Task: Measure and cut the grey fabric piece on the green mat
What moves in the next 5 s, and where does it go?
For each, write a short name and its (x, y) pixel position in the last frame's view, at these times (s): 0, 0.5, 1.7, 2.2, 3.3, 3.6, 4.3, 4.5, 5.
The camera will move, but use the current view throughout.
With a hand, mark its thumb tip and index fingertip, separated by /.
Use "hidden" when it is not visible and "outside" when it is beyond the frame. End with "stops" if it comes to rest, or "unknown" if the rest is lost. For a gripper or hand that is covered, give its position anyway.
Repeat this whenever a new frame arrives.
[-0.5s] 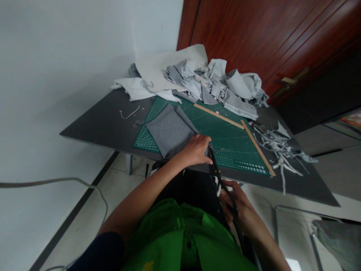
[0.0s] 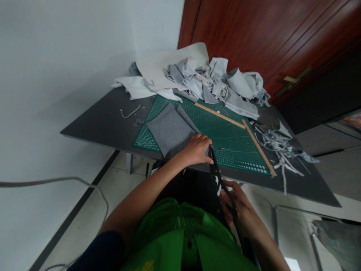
black scissors: (221, 178) (220, 178) (221, 178) (222, 178) (221, 176) (221, 176) (220, 177) (220, 176) (245, 166)
right hand: (220, 190)/(219, 185) (221, 190)/(219, 184) (222, 187)/(221, 184) (223, 188)/(221, 184) (222, 187)/(222, 183) (221, 186)/(221, 182) (219, 186)/(219, 181) (220, 186)/(221, 182) (249, 171)/(249, 172)

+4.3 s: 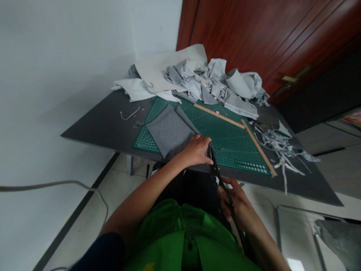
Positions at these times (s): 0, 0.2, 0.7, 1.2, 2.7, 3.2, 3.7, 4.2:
grey fabric piece: (174, 134) (173, 134) (173, 134) (174, 134) (186, 133) (188, 132) (202, 136) (192, 137)
black scissors: (220, 177) (220, 176) (245, 166) (252, 151) (247, 136) (256, 135) stops
left hand: (210, 162)/(211, 144) (211, 163)/(211, 144) (212, 162)/(211, 150) (215, 171)/(214, 157) (213, 167)/(213, 160) (211, 168)/(211, 164) (205, 142)/(204, 141) (206, 123)/(201, 124)
right hand: (219, 187)/(219, 181) (220, 186)/(221, 182) (249, 171)/(249, 172) (249, 160)/(250, 154) (251, 142)/(246, 141) (204, 125)/(199, 119) (211, 120)/(211, 116) (214, 117)/(212, 118)

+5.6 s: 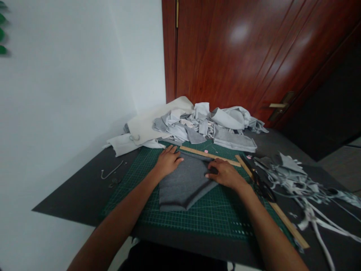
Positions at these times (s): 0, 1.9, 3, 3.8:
grey fabric piece: (187, 179) (203, 165) (202, 161) (201, 159)
left hand: (182, 159)/(180, 156) (184, 153)/(182, 152) (183, 158)/(174, 151) (181, 156)/(174, 149)

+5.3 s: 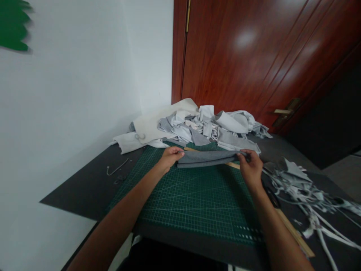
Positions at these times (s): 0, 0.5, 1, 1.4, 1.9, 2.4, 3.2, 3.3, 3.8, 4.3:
grey fabric piece: (207, 158) (206, 156) (206, 165) (203, 166) (200, 167) (198, 159) (221, 204) (221, 204) (222, 208) (217, 209)

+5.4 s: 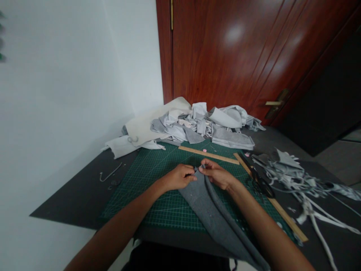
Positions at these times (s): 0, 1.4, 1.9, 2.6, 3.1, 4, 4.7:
grey fabric piece: (218, 212) (214, 208) (214, 212) (215, 216) (215, 216) (206, 201) (202, 198)
left hand: (198, 178)/(187, 181) (197, 165)/(194, 172) (196, 164)/(195, 171) (201, 170)/(201, 172) (199, 168)/(201, 170) (188, 155)/(187, 159) (182, 148)/(179, 154)
right hand: (199, 169)/(204, 167) (202, 159)/(201, 164) (197, 164)/(197, 170) (198, 165)/(197, 168) (198, 164)/(196, 168) (191, 174)/(197, 170) (197, 167)/(195, 163)

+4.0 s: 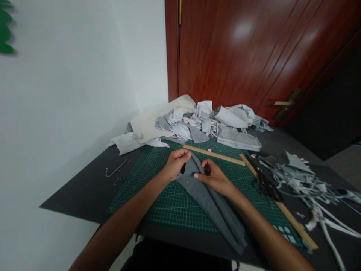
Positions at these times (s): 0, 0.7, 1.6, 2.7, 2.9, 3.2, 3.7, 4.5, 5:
grey fabric piece: (212, 202) (208, 198) (190, 161) (189, 165) (190, 161) (191, 157) (201, 168) stops
left hand: (194, 153)/(193, 158) (188, 146)/(185, 152) unknown
right hand: (196, 173)/(202, 169) (203, 166)/(201, 162) (198, 174)/(196, 171) (210, 167)/(212, 165) (210, 164)/(213, 157) (210, 161)/(212, 154) (196, 174)/(201, 163) (207, 171)/(206, 168) (208, 172)/(199, 169)

